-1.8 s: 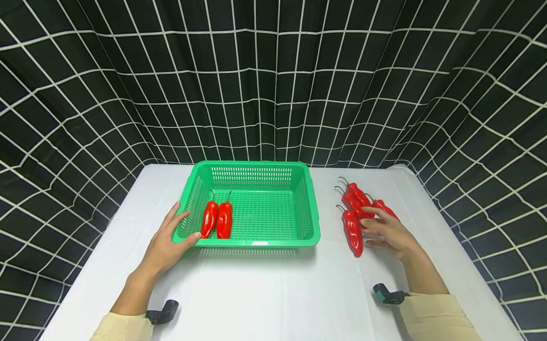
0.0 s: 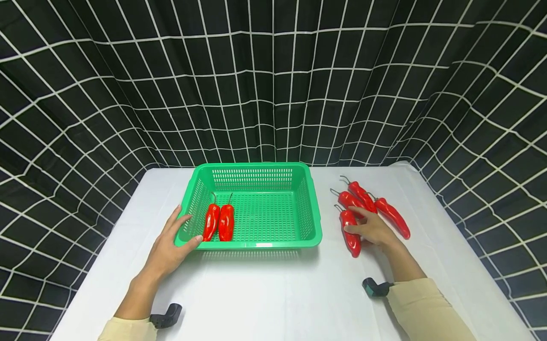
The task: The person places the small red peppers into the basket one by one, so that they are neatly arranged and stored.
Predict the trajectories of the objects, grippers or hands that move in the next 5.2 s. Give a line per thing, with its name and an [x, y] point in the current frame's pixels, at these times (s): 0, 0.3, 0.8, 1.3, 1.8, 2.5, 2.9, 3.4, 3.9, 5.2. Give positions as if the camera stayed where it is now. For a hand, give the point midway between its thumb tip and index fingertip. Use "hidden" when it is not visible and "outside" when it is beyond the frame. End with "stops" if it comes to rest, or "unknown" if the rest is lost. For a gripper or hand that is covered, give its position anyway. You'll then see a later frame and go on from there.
small red pepper: [350, 233] [349, 234] [351, 234] [361, 224] [366, 219] [363, 216] [356, 215] [347, 210] [325, 204] [276, 204]
right hand: [353, 218] [352, 219] [356, 218] [368, 207] [374, 200] [374, 196] [368, 195] [359, 191] [337, 184] [284, 187]

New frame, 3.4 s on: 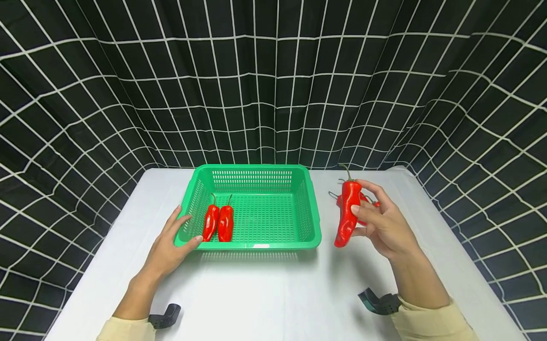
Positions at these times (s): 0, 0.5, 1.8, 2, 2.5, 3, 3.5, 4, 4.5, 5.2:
small red pepper: [348, 212] [326, 206] [277, 205] [273, 206] [265, 211] [257, 215] [253, 215] [248, 219] [240, 222] [240, 222]
right hand: [359, 193] [337, 186] [284, 189] [280, 191] [271, 196] [263, 201] [257, 201] [252, 206] [250, 211] [250, 205]

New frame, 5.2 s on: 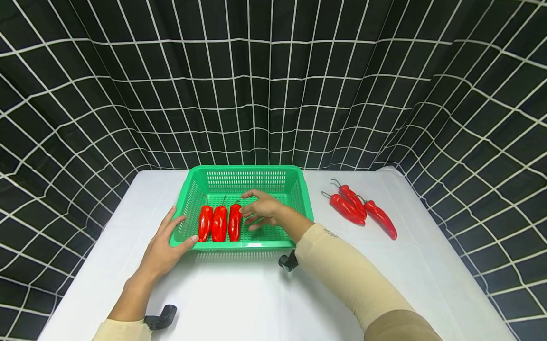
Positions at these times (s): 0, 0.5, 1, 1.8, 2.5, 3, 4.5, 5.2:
right hand: [245, 205] [249, 201] [257, 194] [271, 189] [296, 180] [322, 172] [384, 169] [404, 170]

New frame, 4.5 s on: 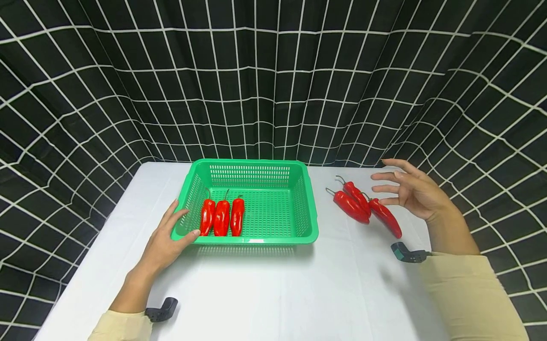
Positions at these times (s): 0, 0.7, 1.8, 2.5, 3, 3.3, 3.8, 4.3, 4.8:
small red pepper: [386, 217] [386, 217] [386, 217] [387, 217] [384, 223] [384, 224] [390, 221] [399, 214] [403, 210]
right hand: [393, 167] [413, 169] [401, 192] [389, 202] [383, 209] [382, 213] [392, 206] [405, 197] [413, 194]

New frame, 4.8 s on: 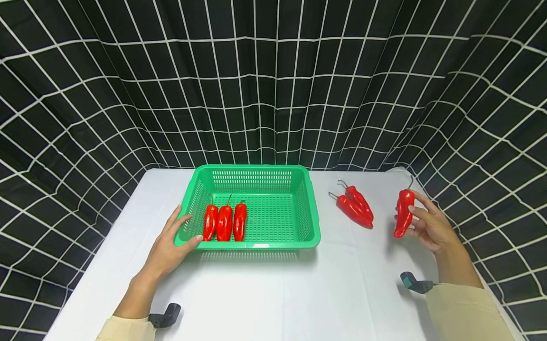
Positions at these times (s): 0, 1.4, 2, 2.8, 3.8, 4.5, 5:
small red pepper: [404, 213] [388, 208] [364, 209] [324, 207] [284, 205] [266, 211] [258, 214]
right hand: [416, 197] [400, 189] [377, 189] [335, 186] [291, 187] [271, 195] [261, 199]

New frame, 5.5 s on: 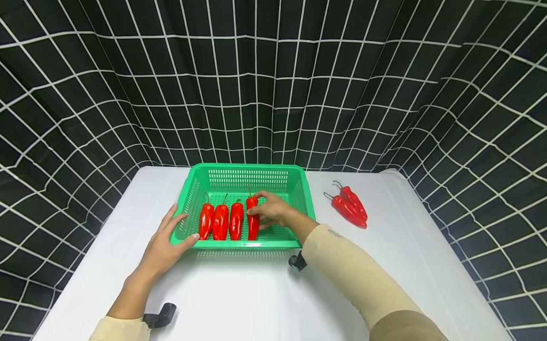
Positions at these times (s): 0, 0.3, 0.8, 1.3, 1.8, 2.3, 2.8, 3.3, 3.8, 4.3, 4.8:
right hand: [254, 205] [255, 208] [256, 206] [262, 198] [272, 190] [287, 181] [313, 172] [343, 165] [365, 163] [377, 168] [386, 166]

